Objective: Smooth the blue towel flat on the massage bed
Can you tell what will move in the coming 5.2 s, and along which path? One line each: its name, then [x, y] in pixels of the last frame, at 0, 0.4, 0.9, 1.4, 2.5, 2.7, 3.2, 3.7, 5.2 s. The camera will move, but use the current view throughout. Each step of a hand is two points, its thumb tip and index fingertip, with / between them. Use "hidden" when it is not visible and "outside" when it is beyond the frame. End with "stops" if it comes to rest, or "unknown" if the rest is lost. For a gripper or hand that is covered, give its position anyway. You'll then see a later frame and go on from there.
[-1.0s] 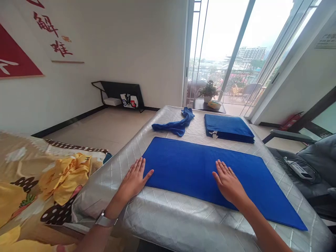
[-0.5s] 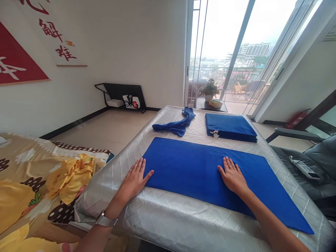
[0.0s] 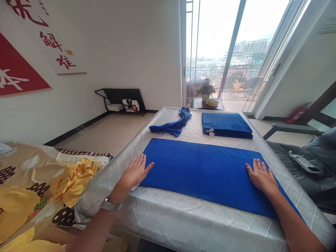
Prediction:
left hand: [153, 165]/[147, 155] [204, 165]/[199, 153] [162, 149]/[156, 143] [158, 147]/[152, 142] [158, 147]/[151, 142] [168, 146]/[160, 140] [199, 151]/[196, 143] [162, 142]/[158, 137] [161, 142]/[158, 137]
right hand: [248, 165]/[256, 161] [248, 165]/[255, 160] [248, 166]/[255, 160] [232, 161]/[236, 155] [245, 156]/[252, 152] [245, 155]/[252, 152] unknown

